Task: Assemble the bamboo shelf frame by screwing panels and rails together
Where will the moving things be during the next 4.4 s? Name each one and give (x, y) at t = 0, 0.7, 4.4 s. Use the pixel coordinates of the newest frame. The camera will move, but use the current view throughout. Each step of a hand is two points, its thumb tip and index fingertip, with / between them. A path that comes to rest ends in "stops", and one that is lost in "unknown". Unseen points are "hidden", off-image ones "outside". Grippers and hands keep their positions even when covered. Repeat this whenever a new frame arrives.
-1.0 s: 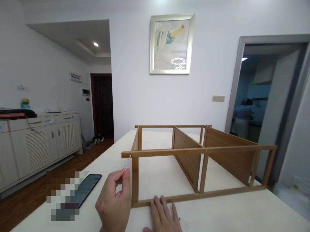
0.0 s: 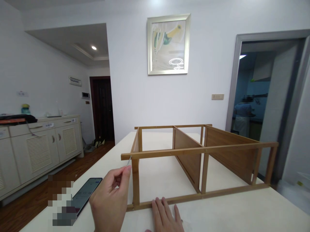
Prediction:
left hand: (129, 166)/(127, 170) (130, 167)/(127, 171) (135, 168)/(135, 169)

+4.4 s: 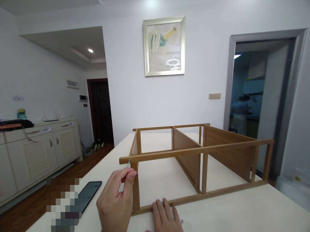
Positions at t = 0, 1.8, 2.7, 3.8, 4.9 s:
small metal hex key: (129, 165) hidden (131, 224) stops
right hand: (146, 226)/(152, 202) (154, 221)/(152, 202) (151, 224)/(152, 202) (151, 224)/(151, 202) (160, 214)/(152, 199)

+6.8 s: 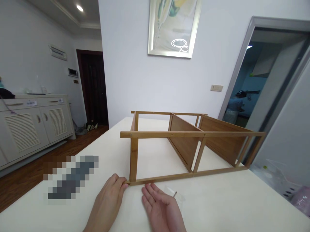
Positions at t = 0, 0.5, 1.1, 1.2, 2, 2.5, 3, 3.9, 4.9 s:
small metal hex key: hidden hidden (118, 195) (120, 193) (130, 191) stops
left hand: (126, 181)/(128, 183) (120, 182)/(122, 176) (116, 192)/(116, 190) (116, 194)/(116, 191) (128, 203)/(131, 201) (128, 203)/(132, 201) stops
right hand: (153, 191)/(151, 184) (161, 182)/(156, 180) (164, 181)/(156, 179) (164, 181)/(155, 179) (165, 181)/(155, 178) (165, 181)/(156, 180) (165, 181)/(158, 182) (165, 182)/(158, 180) (165, 182)/(157, 179)

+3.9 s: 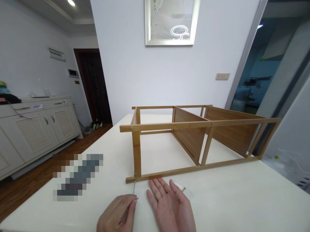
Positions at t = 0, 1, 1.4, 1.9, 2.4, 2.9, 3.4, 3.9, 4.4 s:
left hand: (132, 200)/(137, 198) (134, 202)/(139, 199) (133, 200)/(136, 198) (133, 201)/(139, 191) (135, 199)/(138, 195) (138, 195)/(135, 193) (131, 199)/(133, 191) (126, 202)/(135, 198) (131, 200)/(134, 195)

